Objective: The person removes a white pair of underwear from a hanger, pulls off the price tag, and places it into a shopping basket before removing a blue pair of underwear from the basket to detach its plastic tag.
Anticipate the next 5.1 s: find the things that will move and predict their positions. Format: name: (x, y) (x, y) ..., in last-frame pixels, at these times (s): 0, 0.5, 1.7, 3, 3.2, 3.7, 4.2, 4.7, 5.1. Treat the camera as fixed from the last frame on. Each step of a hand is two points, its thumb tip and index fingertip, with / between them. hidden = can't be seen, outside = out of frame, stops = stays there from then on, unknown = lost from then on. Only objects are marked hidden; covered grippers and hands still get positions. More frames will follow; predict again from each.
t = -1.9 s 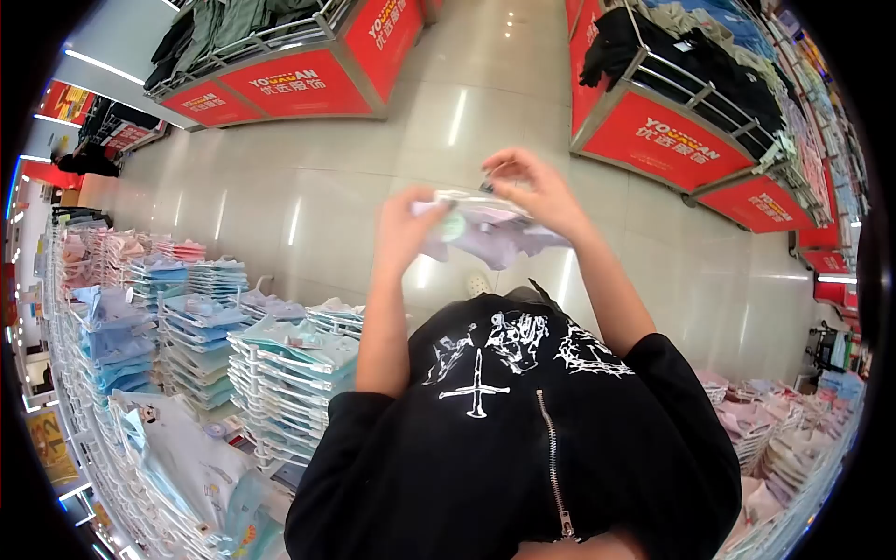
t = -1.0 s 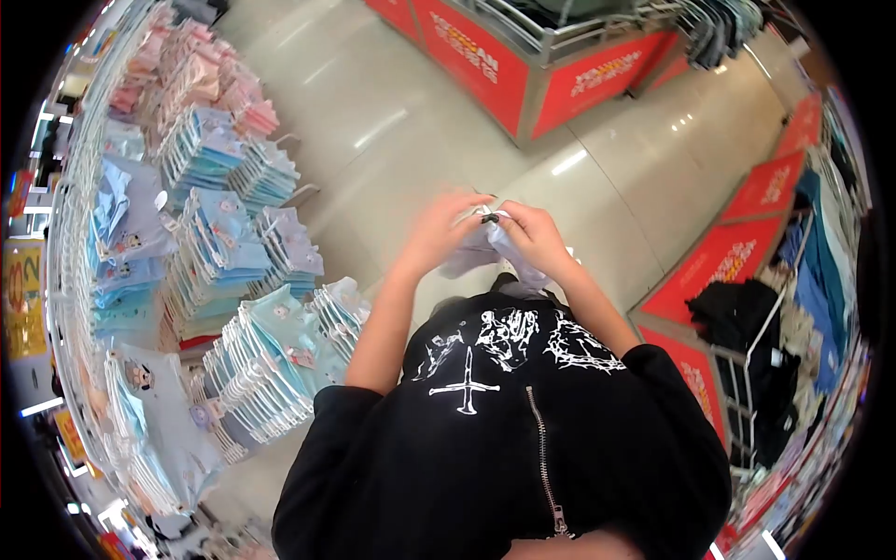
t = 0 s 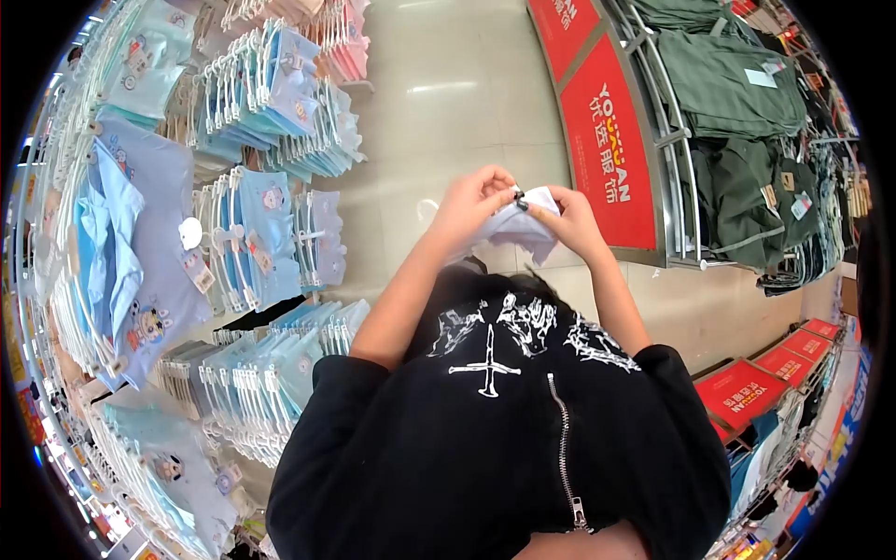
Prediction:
white underwear on a clip hanger: (515, 228) (459, 127) outside outside outside outside outside outside outside
left hand: (512, 197)/(512, 189) (367, 114)/(369, 107) outside outside outside unknown
right hand: (529, 211)/(530, 206) (497, 90)/(498, 89) outside outside outside outside outside outside outside

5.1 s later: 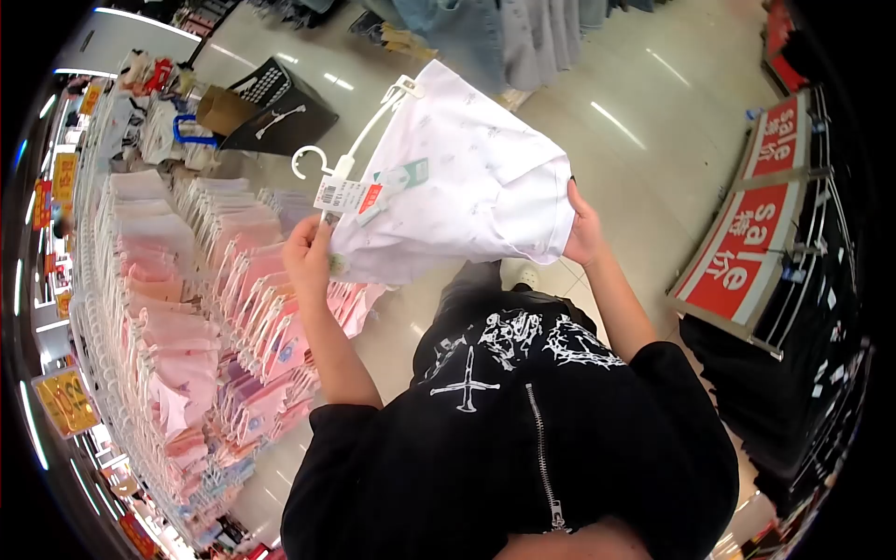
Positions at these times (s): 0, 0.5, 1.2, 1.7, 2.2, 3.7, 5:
white underwear on a clip hanger: (455, 185) (374, 113) (304, 115) (251, 75) (230, 123) (172, 221) (113, 307)
left hand: (322, 223)/(324, 216) (299, 141)/(301, 141) (271, 136)/(272, 142) (222, 111)/(222, 114) (209, 149)/(212, 153) (164, 243)/(166, 246) (99, 301)/(99, 302)
right hand: (568, 179)/(526, 180) (467, 85)/(441, 93) (327, 86)/(320, 96) (278, 49)/(277, 57) (243, 103)/(245, 110) (177, 201)/(182, 204) (172, 272)/(173, 271)

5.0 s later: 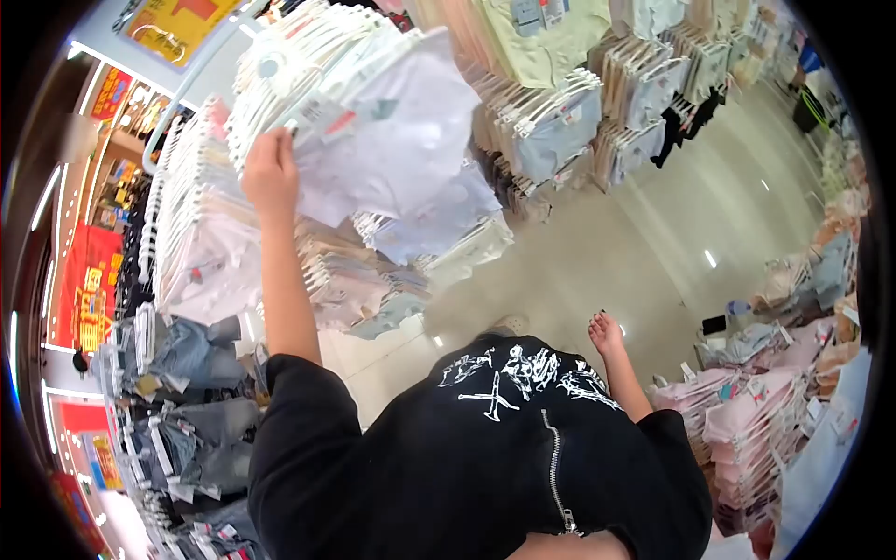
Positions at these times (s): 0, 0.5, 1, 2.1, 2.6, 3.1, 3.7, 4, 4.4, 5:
white underwear on a clip hanger: (385, 137) (355, 163) (410, 242) (622, 238) (588, 242) (571, 194) (572, 188) (571, 196) (569, 193) (567, 205)
left hand: (289, 136)/(288, 134) (266, 147)/(262, 146) (309, 215)/(303, 211) (578, 207)/(577, 202) (564, 231)/(563, 225) (545, 185)/(546, 179) stops
right hand: (601, 312)/(598, 314) (602, 338)/(597, 341) (610, 339)/(605, 344) (625, 368)/(620, 367) (575, 389)/(572, 388) (583, 362)/(581, 360) (574, 381)/(571, 379) (579, 370)/(576, 368) stops

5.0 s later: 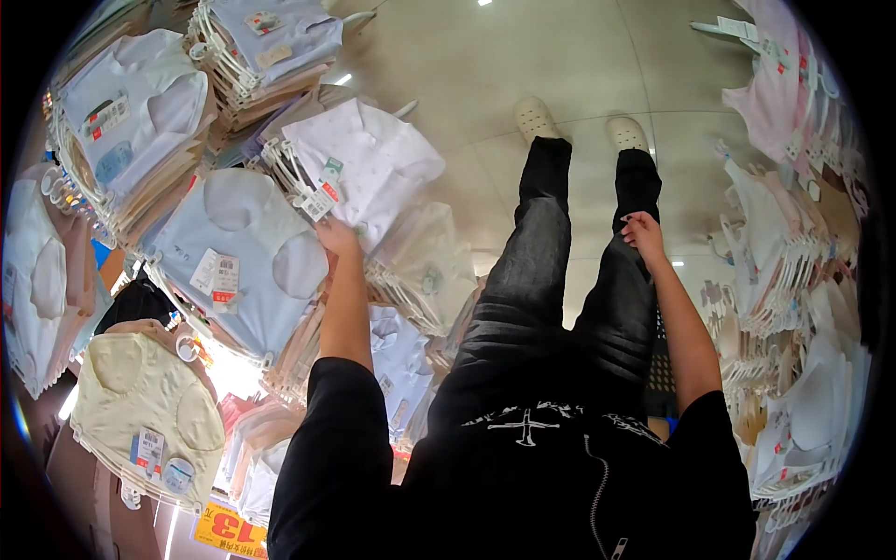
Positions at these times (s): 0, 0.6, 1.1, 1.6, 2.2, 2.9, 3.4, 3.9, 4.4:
white underwear on a clip hanger: (364, 165) (339, 160) hidden hidden hidden hidden hidden hidden hidden
blue underwear: hidden hidden hidden hidden (659, 387) (659, 387) (651, 408) (641, 430) (630, 452)
empty white clip hanger: hidden hidden hidden hidden hidden (584, 390) (582, 385) (580, 381) (560, 363)
left hand: (328, 215)/(321, 211) (342, 209)/(327, 211) (584, 325)/(580, 303) (603, 385)/(601, 367) (586, 466)/(593, 460) (632, 395)/(634, 391) (627, 404)/(629, 400) (614, 424)/(617, 419) (613, 474)/(610, 472)
right hand: (631, 218)/(625, 219) (630, 226)/(627, 226) (645, 278)/(635, 260) (611, 359)/(620, 343) (589, 408)/(597, 397) (567, 379)/(571, 373) (586, 391)/(586, 385) (579, 384)/(578, 381) (572, 376)/(571, 375)

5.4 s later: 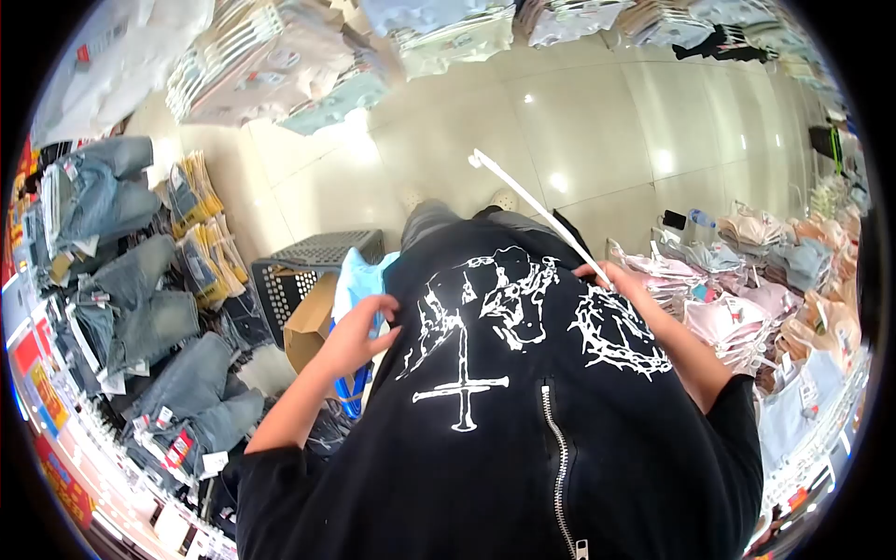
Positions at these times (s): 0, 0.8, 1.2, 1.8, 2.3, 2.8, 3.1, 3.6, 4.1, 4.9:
blue underwear: (360, 291) (347, 292) (337, 307) (321, 333) (317, 291) (185, 222) (57, 284) (223, 341) (192, 334) hidden
empty white clip hanger: (539, 213) (560, 232) (565, 239) (542, 229) (542, 223) (694, 127) hidden outside hidden hidden
left hand: (395, 334)/(394, 311) (362, 317)/(365, 312) (350, 327)/(359, 312) (337, 334)/(351, 322) (324, 321)/(334, 306) (178, 266)/(187, 229) unknown
right hand: (594, 302)/(586, 279) (582, 318)/(587, 297) (569, 323)/(574, 301) (565, 325)/(570, 303) (554, 325)/(560, 305) (653, 205)/(648, 197) unknown

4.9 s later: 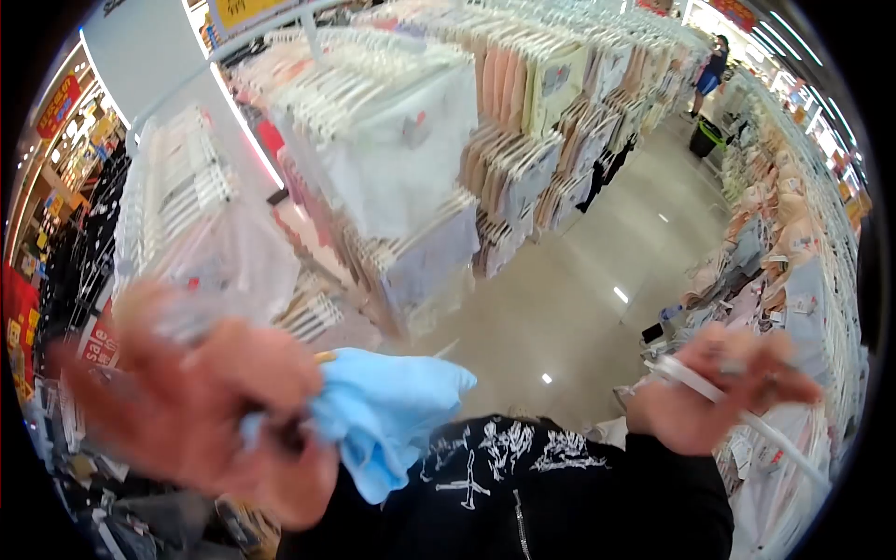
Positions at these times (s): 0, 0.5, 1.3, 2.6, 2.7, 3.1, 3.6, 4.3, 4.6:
blue underwear: (385, 413) (533, 291) (688, 254) (681, 137) (690, 141) (719, 147) (720, 152) (708, 124) (707, 115)
empty white clip hanger: (749, 417) (624, 296) (718, 243) (707, 144) (717, 145) (741, 147) (738, 147) (721, 129) (716, 124)
left hand: (326, 425)/(275, 383) (609, 286)/(614, 260) (688, 229)/(686, 223) (681, 116)/(680, 117) (684, 118)/(683, 117) (705, 132)/(704, 130) (726, 150)/(725, 151) (707, 116)/(707, 116) (704, 101)/(705, 101)
right hand: (768, 416)/(767, 417) (567, 332)/(565, 312) (696, 255)/(696, 254) (691, 152)/(700, 157) (701, 151)/(708, 156) (730, 155)/(736, 158) (728, 155)/(734, 157) (718, 137)/(722, 138) (719, 128)/(718, 134)

